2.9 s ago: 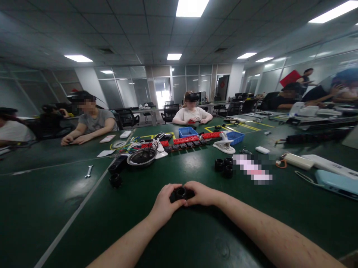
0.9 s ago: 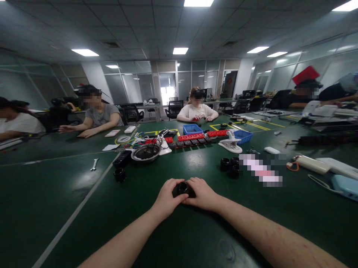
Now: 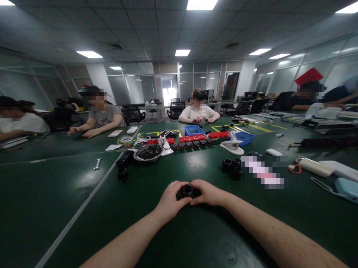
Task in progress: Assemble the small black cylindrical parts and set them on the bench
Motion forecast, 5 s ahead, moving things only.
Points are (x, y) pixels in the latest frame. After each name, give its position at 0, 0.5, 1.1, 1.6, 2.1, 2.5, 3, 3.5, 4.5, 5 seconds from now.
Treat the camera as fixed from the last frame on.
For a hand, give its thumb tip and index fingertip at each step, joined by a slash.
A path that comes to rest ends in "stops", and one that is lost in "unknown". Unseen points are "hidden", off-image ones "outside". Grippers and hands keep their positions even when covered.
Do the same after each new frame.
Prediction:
right hand: (190, 205)/(190, 195) (188, 204)/(187, 194) (187, 204)/(186, 189) (186, 203)/(190, 192) (190, 206)/(191, 195) (185, 205)/(187, 190) (191, 205)/(189, 195) (190, 206)/(185, 192) (185, 203)/(189, 194) (190, 202)/(184, 193)

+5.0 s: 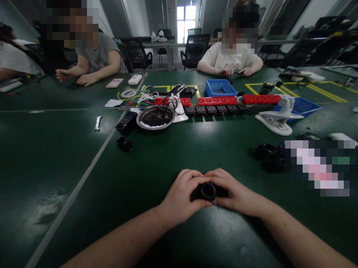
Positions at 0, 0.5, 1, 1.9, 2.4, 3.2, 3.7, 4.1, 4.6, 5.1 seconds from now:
black cylindrical pipe fitting: (208, 192) (205, 189) (205, 189) (208, 193) (206, 192) (206, 198) (208, 197) (209, 197) (208, 200) (208, 201)
left hand: (212, 206)/(213, 182) (210, 201)/(210, 181) (210, 202)/(210, 174) (212, 208)/(213, 183) (211, 211)/(209, 185) (211, 215)/(211, 189) (212, 213)/(212, 189) (209, 210)/(215, 188) (211, 217)/(211, 192) (209, 216)/(210, 194)
right hand: (210, 202)/(202, 187) (201, 201)/(202, 181) (201, 203)/(205, 185) (208, 212)/(200, 187) (202, 207)/(205, 190) (202, 222)/(205, 194) (208, 214)/(207, 193) (212, 216)/(203, 193) (204, 221)/(208, 195) (213, 217)/(208, 195)

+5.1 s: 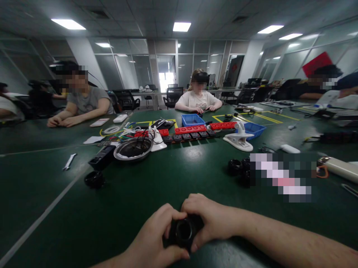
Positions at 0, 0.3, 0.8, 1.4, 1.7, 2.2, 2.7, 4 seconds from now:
black cylindrical pipe fitting: (183, 232) (182, 224) (182, 223) (183, 227) (182, 223) (182, 223) (184, 228) (184, 226)
left hand: (186, 253)/(185, 222) (185, 240)/(183, 214) (186, 244)/(182, 215) (189, 250)/(183, 218) (188, 243)/(184, 213) (188, 244)/(184, 215) (188, 248)/(186, 218) (186, 243)/(184, 208)
right hand: (190, 254)/(185, 224) (181, 253)/(184, 217) (183, 250)/(187, 218) (188, 252)/(188, 222) (184, 252)/(181, 218) (184, 248)/(187, 220) (194, 247)/(186, 223) (194, 250)/(180, 220)

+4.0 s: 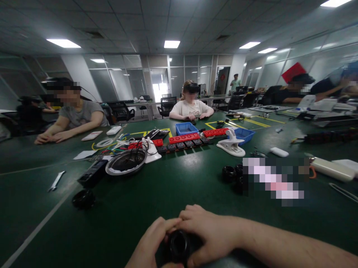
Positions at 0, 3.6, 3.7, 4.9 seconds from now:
right hand: outside/(175, 238) (186, 267)/(183, 236) outside/(184, 235) (190, 264)/(180, 237)

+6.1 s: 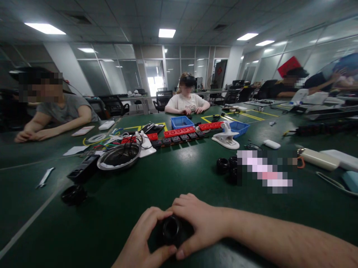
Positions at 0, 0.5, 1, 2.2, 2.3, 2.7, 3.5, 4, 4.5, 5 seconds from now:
left hand: (174, 242)/(174, 218) (174, 246)/(173, 223) (175, 245)/(176, 220) (168, 239)/(170, 217) (170, 254)/(176, 224) (170, 253)/(174, 224) (167, 242)/(168, 217) (169, 248)/(170, 220) (169, 246)/(173, 219) (167, 235)/(168, 212)
right hand: (179, 262)/(169, 221) (172, 264)/(176, 224) (183, 248)/(175, 225) (171, 252)/(168, 216) (179, 253)/(170, 225) (174, 263)/(177, 227) (168, 251)/(178, 223) (174, 251)/(177, 227) (179, 252)/(174, 229) (166, 254)/(171, 217)

